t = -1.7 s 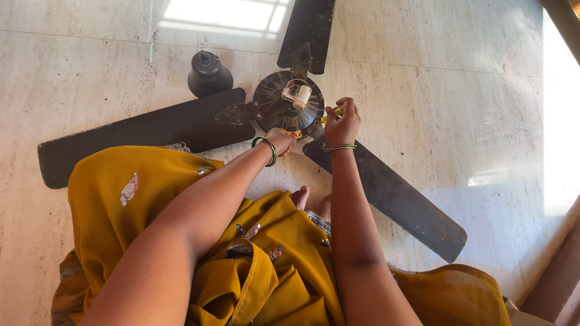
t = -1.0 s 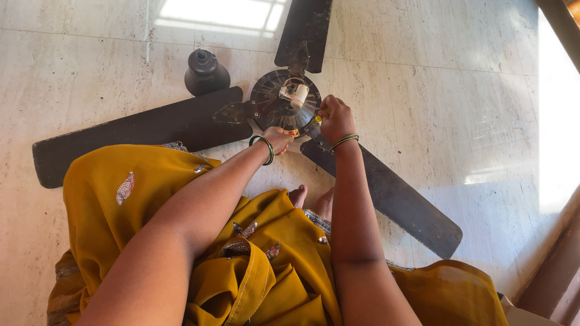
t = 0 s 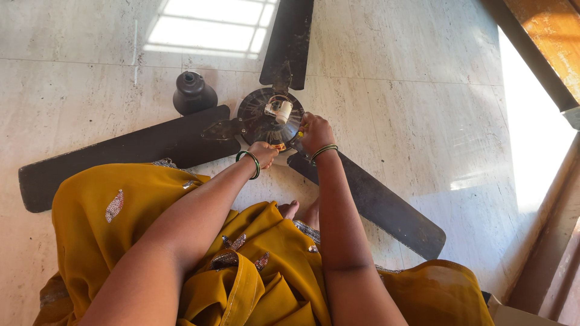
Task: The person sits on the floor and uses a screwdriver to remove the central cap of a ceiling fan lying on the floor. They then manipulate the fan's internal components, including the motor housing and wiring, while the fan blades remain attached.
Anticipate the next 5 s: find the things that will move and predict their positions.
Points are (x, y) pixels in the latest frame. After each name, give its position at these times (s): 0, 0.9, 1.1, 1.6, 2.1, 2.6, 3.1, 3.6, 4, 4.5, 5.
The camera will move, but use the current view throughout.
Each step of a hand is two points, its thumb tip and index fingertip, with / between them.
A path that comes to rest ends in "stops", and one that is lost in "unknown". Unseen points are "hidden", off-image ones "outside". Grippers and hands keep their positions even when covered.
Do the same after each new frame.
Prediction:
right hand: (302, 130)/(304, 126) (302, 130)/(310, 125) (298, 127)/(313, 128) (299, 125)/(303, 123) (299, 135)/(298, 133) (295, 125)/(304, 121) (297, 132)/(302, 130) (290, 128)/(302, 127) (292, 129)/(294, 126) (297, 134)/(300, 125) (300, 132)/(308, 125)

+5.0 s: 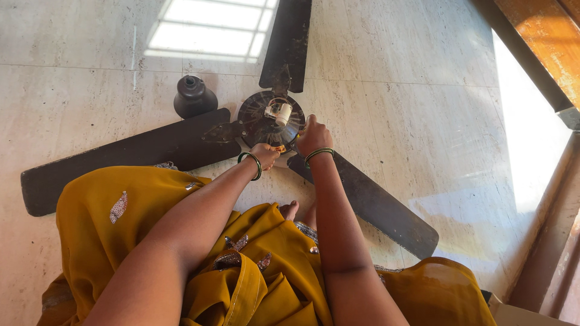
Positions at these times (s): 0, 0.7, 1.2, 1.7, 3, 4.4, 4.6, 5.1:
right hand: (301, 133)/(309, 126) (303, 126)/(313, 129) (297, 130)/(299, 125) (292, 131)/(301, 128) (292, 132)/(302, 124) (302, 141)/(299, 137) (300, 139)/(300, 134) (301, 133)/(309, 130)

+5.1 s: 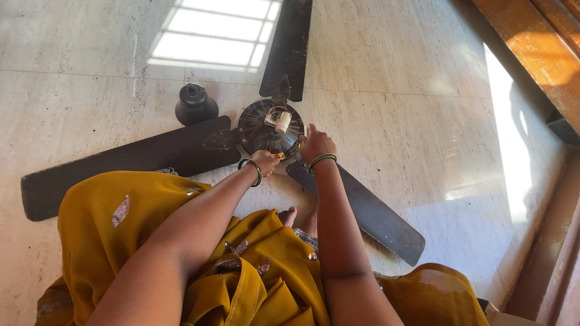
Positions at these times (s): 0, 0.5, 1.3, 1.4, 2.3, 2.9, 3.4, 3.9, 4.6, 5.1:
right hand: (301, 138)/(310, 134) (297, 143)/(299, 140) (300, 138)/(305, 137) (300, 140)/(304, 138) (302, 146)/(304, 138) (295, 148)/(296, 139) (299, 139)/(309, 137) (301, 142)/(305, 138) (308, 134)/(315, 134) (298, 138)/(299, 130)

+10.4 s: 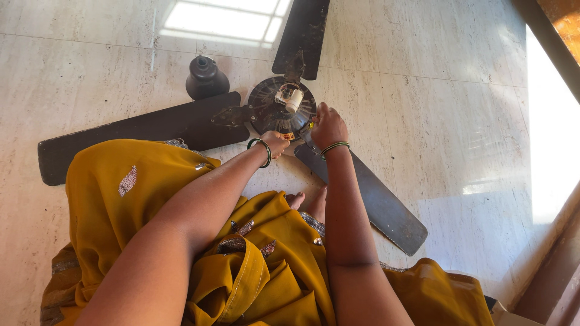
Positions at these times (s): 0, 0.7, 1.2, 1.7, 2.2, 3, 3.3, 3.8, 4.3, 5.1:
right hand: (315, 118)/(320, 115) (311, 118)/(324, 114) (312, 123)/(311, 116) (311, 117)/(313, 116) (312, 124)/(312, 115) (312, 120)/(313, 114) (307, 123)/(308, 117) (308, 124)/(305, 116) (311, 117)/(316, 113) (313, 117)/(321, 114)

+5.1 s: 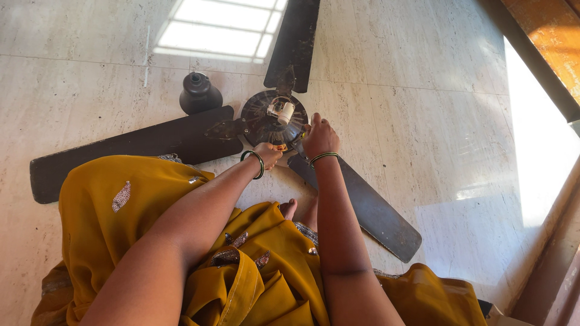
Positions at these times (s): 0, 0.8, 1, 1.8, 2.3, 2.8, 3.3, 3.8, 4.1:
right hand: (307, 126)/(314, 123) (299, 137)/(305, 133) (301, 132)/(303, 129) (303, 132)/(310, 129) (301, 142)/(297, 130) (300, 130)/(311, 127) (300, 136)/(304, 127) stops

